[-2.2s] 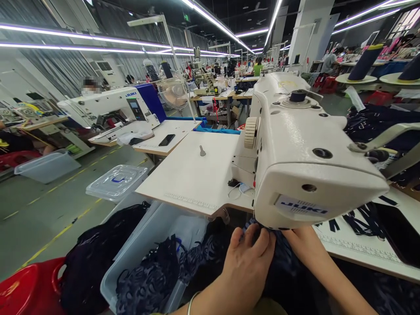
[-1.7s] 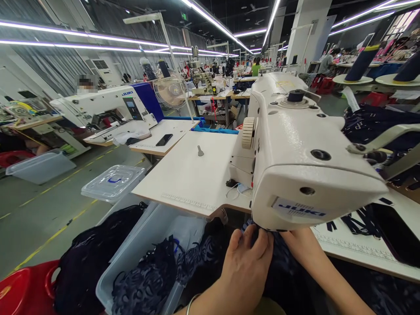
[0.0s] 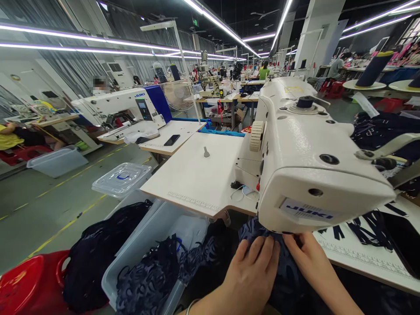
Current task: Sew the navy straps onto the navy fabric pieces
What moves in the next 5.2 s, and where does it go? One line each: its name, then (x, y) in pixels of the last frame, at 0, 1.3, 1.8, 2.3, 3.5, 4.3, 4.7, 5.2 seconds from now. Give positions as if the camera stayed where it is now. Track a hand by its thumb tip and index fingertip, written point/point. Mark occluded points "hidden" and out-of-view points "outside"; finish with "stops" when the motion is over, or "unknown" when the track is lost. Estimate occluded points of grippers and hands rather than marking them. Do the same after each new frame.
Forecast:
navy patterned fabric piece: (283, 267) (279, 254) (282, 257) (295, 285) (280, 272) (267, 269) (269, 271) (271, 270)
left hand: (274, 265)/(277, 243) (267, 254)/(271, 236) (265, 254)/(274, 240) unknown
right hand: (285, 231)/(283, 229) (288, 224)/(282, 231) (295, 244)/(295, 254) (320, 260)/(311, 258) (308, 239)/(302, 241) (282, 232)/(280, 224) (282, 231)/(278, 221) (282, 230)/(277, 217)

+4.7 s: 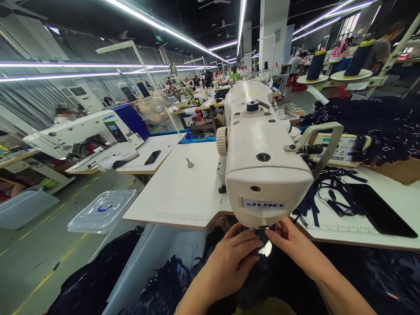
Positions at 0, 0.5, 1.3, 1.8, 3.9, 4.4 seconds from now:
navy patterned fabric piece: (259, 270) (261, 269) (266, 266) (270, 267) (270, 260) (273, 260)
left hand: (255, 255)/(267, 245) (256, 256)/(268, 249) (264, 260)/(268, 245) (266, 260)/(267, 243) (273, 263)/(262, 235) (274, 259)/(264, 233)
right hand: (265, 226)/(263, 217) (265, 225)/(262, 213) (265, 221)/(261, 210) (266, 219)/(262, 213) (258, 218)/(258, 217) (260, 217)/(260, 218)

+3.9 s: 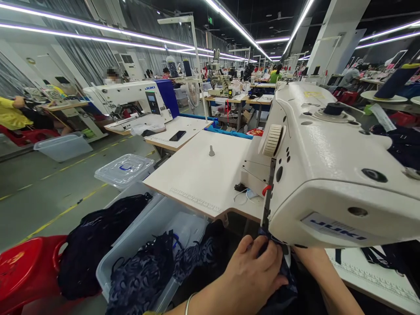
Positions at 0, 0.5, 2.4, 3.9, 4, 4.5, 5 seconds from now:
navy patterned fabric piece: (283, 276) (288, 278) (292, 301) (290, 282) (290, 282) (299, 283) (301, 285)
left hand: (288, 281)/(283, 248) (291, 278)/(285, 247) (289, 314)/outside (276, 268)/(283, 249) (276, 265)/(282, 248) (302, 294)/(285, 250) (298, 310)/(288, 262)
right hand: (277, 228)/(276, 227) (280, 229)/(278, 229) (306, 290)/(291, 283) (291, 246)/(289, 245) (294, 249)/(293, 253) (354, 286)/(363, 283) (365, 279)/(367, 288)

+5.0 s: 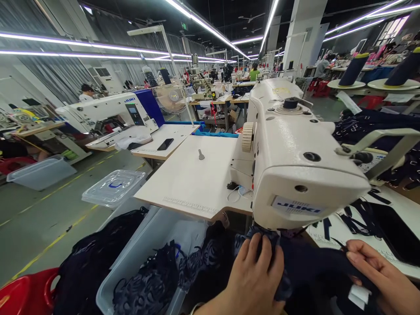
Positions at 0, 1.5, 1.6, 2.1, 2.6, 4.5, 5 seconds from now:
navy patterned fabric piece: (292, 267) (240, 240) (240, 238) (243, 237) (244, 239) (211, 269) (211, 269)
left hand: (291, 289)/(278, 248) (259, 255)/(269, 242) (258, 254)/(269, 242) (260, 255)/(270, 241) (258, 256)/(266, 241) (190, 255)/(187, 259) (157, 226)/(161, 221)
right hand: (344, 249)/(348, 257) (278, 231)/(276, 241) (278, 231)/(277, 242) (279, 232)/(278, 246) (277, 232)/(273, 240) unknown

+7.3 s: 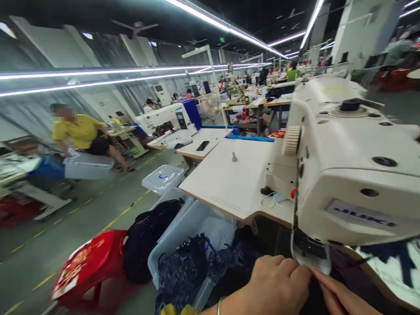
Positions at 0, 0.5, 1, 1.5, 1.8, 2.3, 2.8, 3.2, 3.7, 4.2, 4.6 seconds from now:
navy patterned fabric piece: hidden hidden (309, 304) (311, 308) (302, 299) (297, 292) (295, 289) (280, 268) (280, 263) (289, 248) (285, 243)
navy strap: (315, 280) (316, 287) (316, 294) (318, 286) (327, 281) (345, 297) (344, 299) (359, 313) outside (329, 252) (320, 248)

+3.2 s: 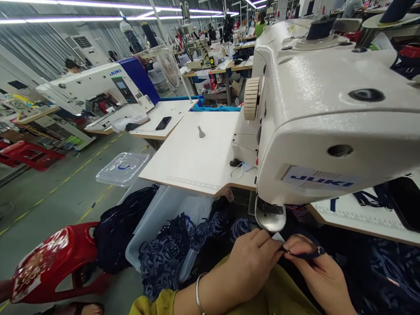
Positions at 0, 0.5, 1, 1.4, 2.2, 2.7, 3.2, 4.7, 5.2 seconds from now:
navy patterned fabric piece: (248, 231) (247, 227) (255, 213) (251, 209) (256, 212) (251, 206) (250, 211) (275, 251) (227, 236)
navy strap: (305, 254) (312, 257) (285, 212) (279, 210) (279, 211) (279, 209) (279, 211) hidden hidden
left hand: (281, 252)/(281, 252) (280, 254)/(284, 250) (271, 221)/(272, 217) (273, 238)/(280, 229) (278, 231)/(276, 215) (277, 228)/(276, 209) (277, 228)/(276, 211) (264, 236)/(260, 229) (200, 237)/(201, 233)
right hand: (286, 253)/(290, 255) (290, 256)/(292, 261) (279, 219)/(278, 218) (279, 208)/(280, 201) (280, 198)/(272, 196) (280, 193)/(275, 197) (280, 193)/(275, 199) unknown

